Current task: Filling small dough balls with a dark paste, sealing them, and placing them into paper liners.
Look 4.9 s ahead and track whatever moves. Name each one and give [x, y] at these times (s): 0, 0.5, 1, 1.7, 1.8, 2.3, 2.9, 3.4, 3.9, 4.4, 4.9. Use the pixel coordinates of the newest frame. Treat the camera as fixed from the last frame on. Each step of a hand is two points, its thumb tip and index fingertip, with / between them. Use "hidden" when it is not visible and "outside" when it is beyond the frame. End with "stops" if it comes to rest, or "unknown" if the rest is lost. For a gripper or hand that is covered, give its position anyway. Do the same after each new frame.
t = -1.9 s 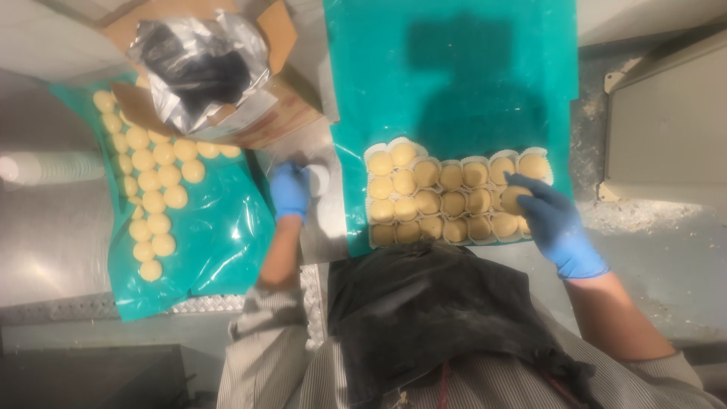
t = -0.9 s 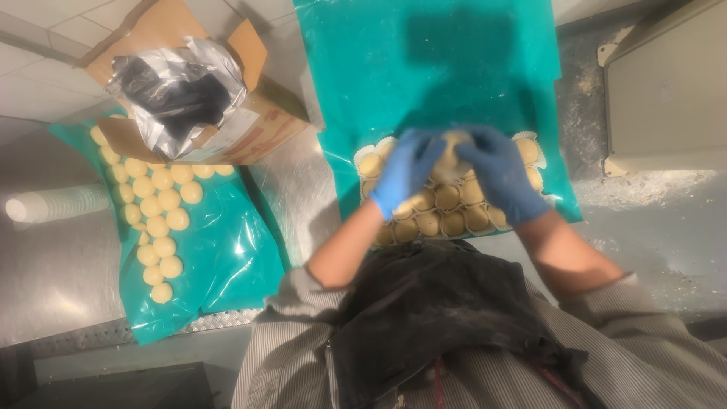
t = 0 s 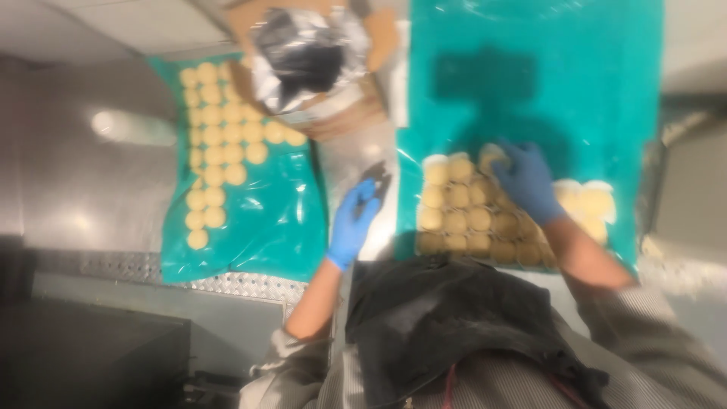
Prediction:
tall sleeve of white paper liners: [132, 128] [132, 128] [121, 122] [258, 244] [274, 240] [326, 227] [353, 246] [355, 250] [359, 250] [361, 241] [365, 238]
left hand: [375, 201]/[370, 185] [128, 132]/[67, 119] [121, 127]/[93, 117] [205, 244]/[245, 210] [229, 258]/[247, 209] [282, 242]/[288, 201] [350, 260]/[357, 229] [353, 271]/[342, 269] [355, 249]/[358, 242] [341, 239]/[344, 241] [364, 245]/[363, 231]
right hand: [493, 170]/[496, 149] [486, 206]/[490, 197] [465, 256]/[473, 243] [250, 288]/[264, 249] [261, 290]/[292, 245] [360, 243]/[367, 229] [346, 259]/[355, 250] [367, 263]/[370, 258] [365, 275]/[364, 264] [372, 252]/[378, 244] [366, 264]/[367, 261]

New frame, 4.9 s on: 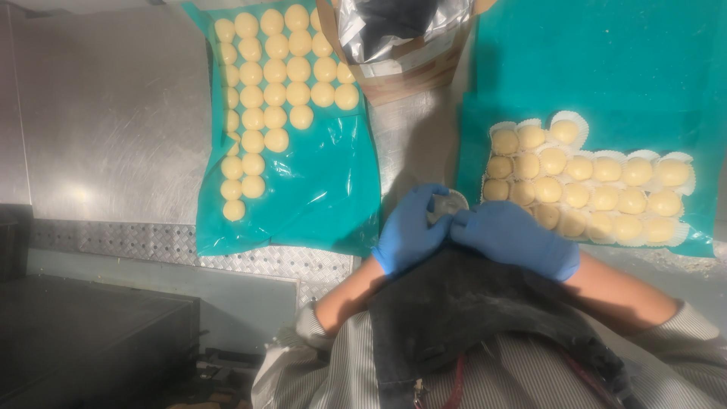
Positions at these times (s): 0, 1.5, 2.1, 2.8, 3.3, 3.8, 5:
tall sleeve of white paper liners: [448, 210] [437, 215] [438, 199] [433, 194] [369, 182] [164, 161] [173, 160]
short stack of white paper liners: hidden hidden hidden [441, 185] [492, 164] [438, 142] [434, 138]
left hand: [450, 218]/[448, 203] [424, 204]/[437, 192] [418, 180]/[435, 175] [458, 202]/[445, 159] [389, 176]/[369, 150] [171, 175]/[157, 178] [246, 181]/[244, 180]
right hand: [457, 237]/[456, 235] [451, 247]/[461, 237] [477, 208]/[486, 204] [449, 191]/[455, 201] [494, 165]/[498, 155] [429, 161]/[432, 147] [449, 217]/[452, 208]

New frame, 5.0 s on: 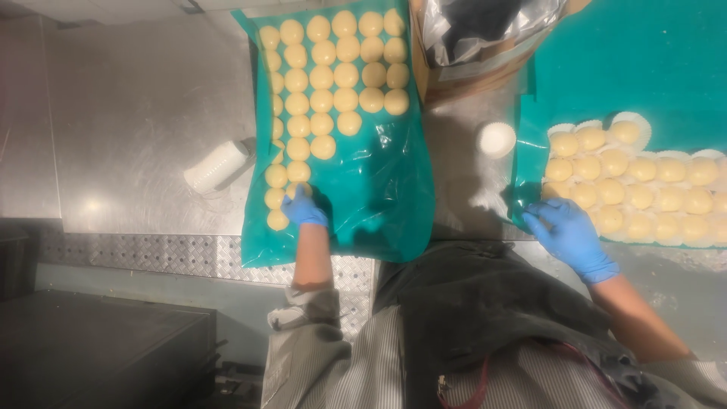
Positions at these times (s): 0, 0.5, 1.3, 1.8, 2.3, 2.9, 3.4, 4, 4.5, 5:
soft yellow dough piece: [299, 192] [365, 187] [606, 201] outside outside outside [707, 177] [673, 191] [618, 199] [642, 188]
left hand: [298, 186]/[294, 185] [363, 196]/[358, 197] [589, 209]/[587, 181] [700, 209]/[690, 179] [699, 193]/[695, 180] [704, 187]/[697, 170] [686, 199]/[668, 172] [644, 202]/[628, 189] [608, 224]/[591, 197] [640, 221]/[610, 195]
right hand: [527, 218]/[529, 208] [526, 218]/[523, 213] [583, 203]/[594, 189] [681, 200]/[691, 186] [698, 200]/[698, 181] [684, 183]/[689, 177] [657, 177]/[666, 176] [626, 210]/[616, 172] [596, 191]/[584, 176] [611, 183]/[610, 162]

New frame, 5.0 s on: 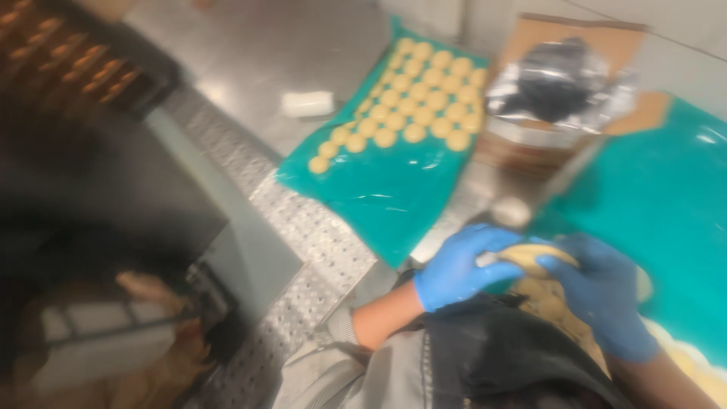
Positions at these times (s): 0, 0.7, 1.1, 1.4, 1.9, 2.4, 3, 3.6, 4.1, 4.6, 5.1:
soft yellow dough piece: [536, 256] [568, 262] [558, 254] [533, 227] [444, 179] [420, 179] [434, 143] [503, 106] [500, 109] [496, 110] [503, 157]
portion of dark filling: hidden hidden hidden hidden hidden hidden hidden [505, 104] [501, 109] [497, 109] [504, 155]
left hand: [514, 269]/[509, 243] [555, 260]/[559, 249] [540, 257]/[548, 238] [532, 223]/[558, 214] [427, 172]/[450, 166] [383, 165]/[416, 166] [414, 138]/[436, 122] [467, 89]/[511, 77] [467, 93]/[510, 82] [457, 92]/[500, 86] [496, 154]/[506, 140]
right hand: [540, 267]/[550, 252] [559, 271]/[565, 267] [555, 261]/[562, 262] [527, 240]/[538, 224] [538, 97]/[542, 96] [516, 116]/[530, 102] [519, 100]/[515, 106] [517, 110]/[511, 101] [518, 120]/[505, 108] [530, 71]/[524, 65] [539, 112]/[539, 113]

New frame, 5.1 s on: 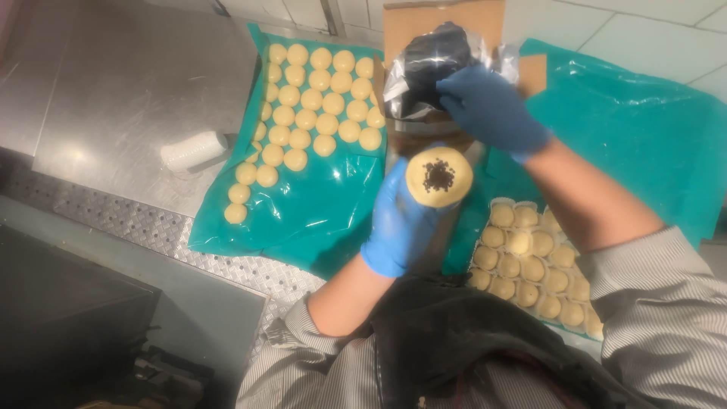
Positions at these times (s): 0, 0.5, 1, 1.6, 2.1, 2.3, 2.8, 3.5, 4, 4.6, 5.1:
soft yellow dough piece: [438, 177] [523, 236] [452, 224] [386, 221] [426, 182] [462, 169] [538, 212] [615, 277] [623, 288] [614, 298] [613, 285]
portion of dark filling: [438, 175] [524, 235] [452, 224] [386, 221] [425, 181] [464, 178] [540, 212] [619, 278] [626, 287] [614, 297] [618, 293]
left hand: [431, 178]/[434, 157] [512, 217]/[515, 197] [419, 208]/[452, 203] [385, 222]/[391, 194] [416, 177]/[427, 159] [465, 172]/[471, 144] [538, 198]/[545, 181] [636, 279]/[638, 261] [644, 289]/[645, 273] [642, 289]/[645, 282] [640, 284]/[652, 275]
right hand: [447, 103]/[447, 103] [556, 246]/[549, 235] [478, 113]/[466, 104] [427, 117]/[430, 103] [466, 120]/[456, 114] [462, 171]/[457, 175] [582, 221]/[578, 209] [642, 281]/[644, 274] [640, 295]/[643, 280] [626, 306]/[630, 296] [627, 307]/[632, 300]

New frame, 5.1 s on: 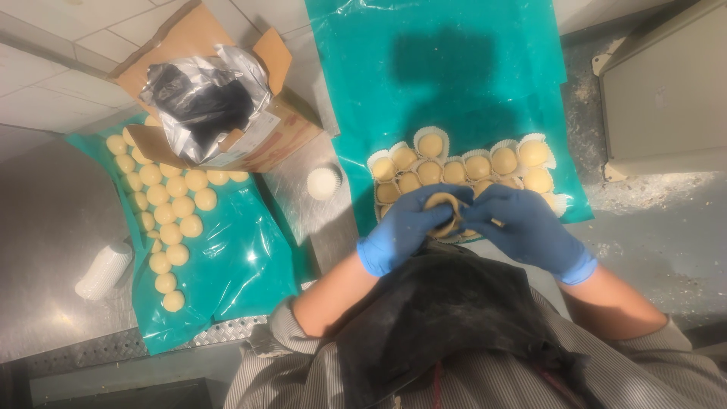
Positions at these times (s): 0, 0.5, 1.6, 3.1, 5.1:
soft yellow dough piece: [443, 214] [454, 214] [457, 233] [456, 251] [436, 239]
left hand: [454, 204]/[467, 186] [447, 216]/[462, 196] [451, 229]/[470, 209] [456, 228]/[471, 225] [415, 205]/[475, 187]
right hand: [468, 224]/[467, 217] [468, 221]/[481, 215] [464, 243]/[461, 219] [462, 261]/[459, 228] [433, 258]/[451, 241]

